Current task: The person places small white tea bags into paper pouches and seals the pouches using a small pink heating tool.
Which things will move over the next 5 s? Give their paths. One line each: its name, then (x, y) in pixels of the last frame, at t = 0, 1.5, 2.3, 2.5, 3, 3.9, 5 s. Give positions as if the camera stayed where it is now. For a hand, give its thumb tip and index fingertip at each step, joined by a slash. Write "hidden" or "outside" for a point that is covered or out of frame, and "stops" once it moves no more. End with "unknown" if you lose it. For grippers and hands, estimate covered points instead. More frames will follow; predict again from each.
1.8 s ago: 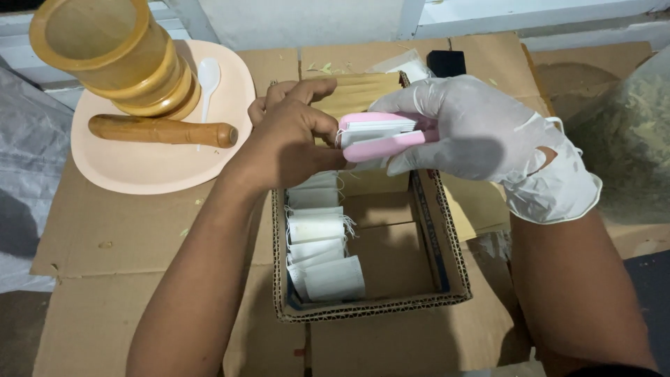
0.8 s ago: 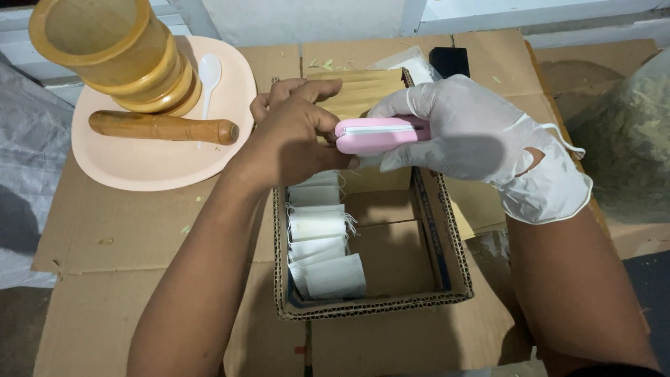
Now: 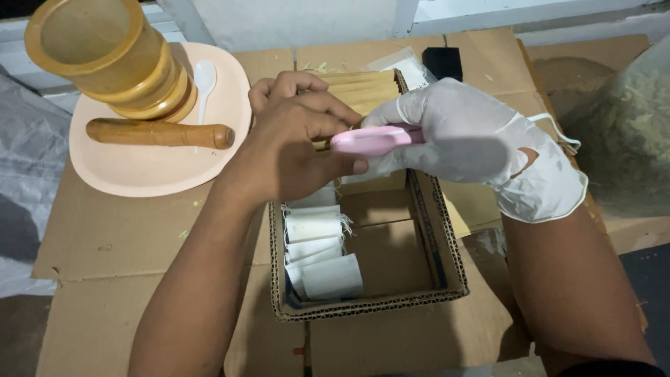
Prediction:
left hand: (370, 173)/(364, 153) (364, 171)/(354, 156) stops
right hand: (364, 171)/(359, 152) (392, 145)/(407, 115) (391, 149)/(409, 119) (392, 149)/(407, 117) (392, 153)/(407, 119) (396, 154)/(409, 118) (396, 157)/(414, 123)

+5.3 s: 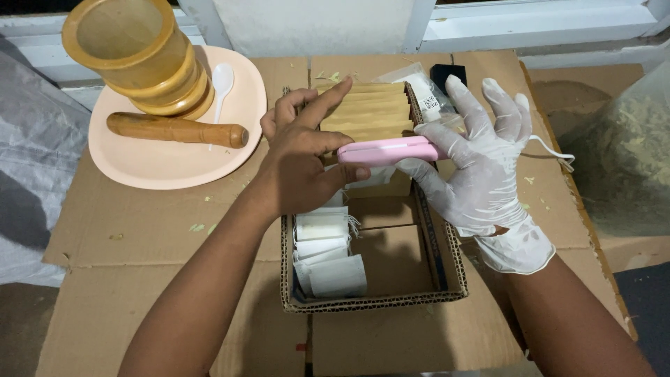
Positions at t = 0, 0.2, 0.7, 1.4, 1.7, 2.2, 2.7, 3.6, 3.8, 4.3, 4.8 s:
left hand: (371, 175)/(365, 160) (372, 175)/(363, 162) (371, 176)/(363, 161) (372, 175)/(363, 163) (371, 175)/(365, 160) (372, 175)/(362, 163) (372, 176)/(361, 163) (370, 172)/(374, 139) (368, 173)/(370, 144) (370, 172)/(366, 146) (369, 173)/(365, 150)

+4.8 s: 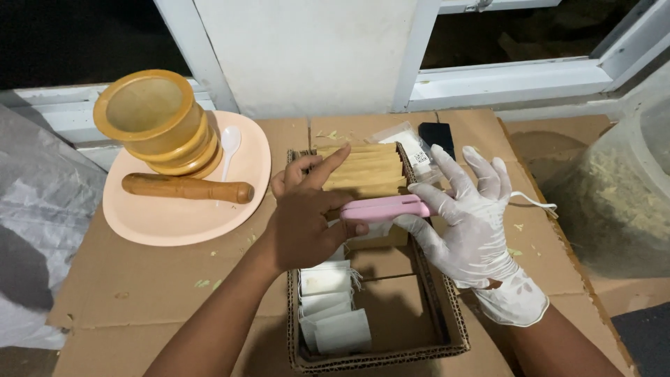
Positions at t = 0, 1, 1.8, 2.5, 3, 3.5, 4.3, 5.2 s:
pink heat sealer: (386, 207) (387, 209) (387, 209) (388, 210) (389, 209) (391, 206) (387, 189) (421, 196)
left hand: (369, 229)/(363, 205) (369, 231)/(362, 215) (373, 230)/(364, 217) (372, 231)/(361, 221) (372, 232)/(362, 218) (374, 232)/(360, 193) (374, 223)/(350, 158) (385, 226)/(374, 168)
right hand: (400, 220)/(412, 191) (398, 218)/(412, 189) (397, 220)/(414, 190) (402, 220)/(417, 193) (403, 220)/(416, 192) (405, 221)/(416, 186) (401, 208)/(403, 166) (443, 215)/(434, 162)

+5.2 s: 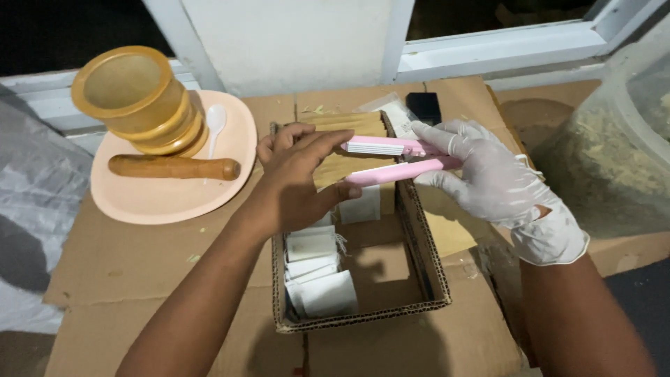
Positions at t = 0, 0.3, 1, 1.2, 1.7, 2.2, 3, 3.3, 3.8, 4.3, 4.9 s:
pink heat sealer: (402, 160) (450, 148) (532, 158) (522, 162) (506, 163) (497, 153) stops
tan paper pouch: (445, 220) (445, 220) (445, 220) (445, 220) (445, 220) (445, 220) (443, 209) (447, 206) (461, 142) (404, 158) (369, 179)
left hand: (364, 189)/(354, 135) (408, 164)/(405, 106) (514, 174)/(517, 146) (505, 184)/(509, 145) (486, 190)/(487, 154) (438, 190)/(443, 153) (425, 161)/(432, 163) (439, 149)/(440, 155) (412, 132)/(401, 134) (371, 185)/(357, 120) (350, 197)/(348, 150)
right hand: (425, 180)/(415, 127) (469, 173)/(475, 125) (525, 178)/(538, 175) (510, 184)/(529, 156) (499, 182)/(517, 170) (467, 188)/(473, 169) (451, 204)/(458, 184) (450, 203)/(465, 187) (480, 161)/(492, 136) (429, 146)/(429, 97) (391, 169)/(374, 116)

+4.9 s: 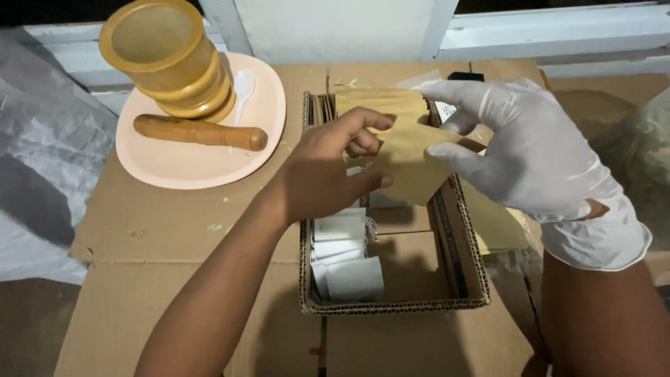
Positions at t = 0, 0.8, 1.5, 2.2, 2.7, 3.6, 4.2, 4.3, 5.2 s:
tan paper pouch: (411, 162) (398, 144) (395, 139) (382, 143) (389, 136) (381, 146) stops
left hand: (388, 179)/(390, 128) (369, 148)/(347, 102) (378, 168)/(380, 122) (374, 162)/(363, 130) (387, 150)/(380, 120) (383, 157)/(373, 127) (381, 156)/(371, 135) (385, 155)/(375, 134) (374, 145)/(364, 121)
right hand: (436, 153)/(426, 92) (428, 151)/(403, 122) (414, 124)/(430, 50) (411, 140)/(404, 86) (426, 135)/(427, 66) (406, 149)/(406, 82) (405, 140)/(402, 87) stops

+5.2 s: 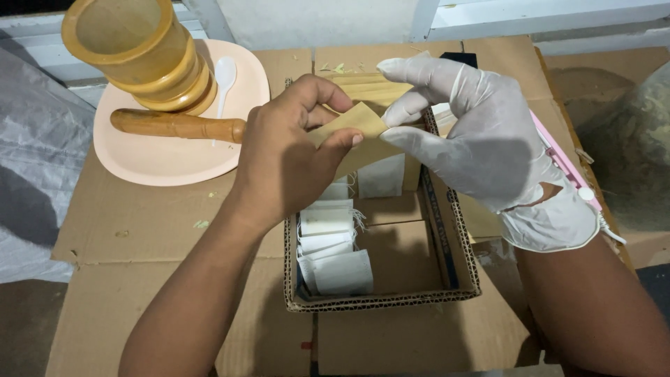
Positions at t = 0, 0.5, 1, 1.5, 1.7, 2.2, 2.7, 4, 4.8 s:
tan paper pouch: (354, 136) (354, 133) (355, 129) (355, 131) (357, 129) (358, 129) (377, 105) (375, 120) (382, 122)
left hand: (356, 136)/(345, 111) (355, 135)/(354, 91) (360, 139)/(347, 113) (363, 146)/(348, 123) (361, 138)/(343, 119) (362, 139)/(342, 116) (356, 166)/(357, 56) (370, 170)/(354, 62) (385, 179)/(363, 68)
right hand: (388, 132)/(384, 71) (385, 129)/(380, 76) (383, 133)/(379, 75) (380, 138)/(370, 86) (380, 137)/(373, 80) (385, 137)/(378, 74) (401, 99)/(414, 48) (374, 138)/(397, 22) (372, 144)/(392, 33)

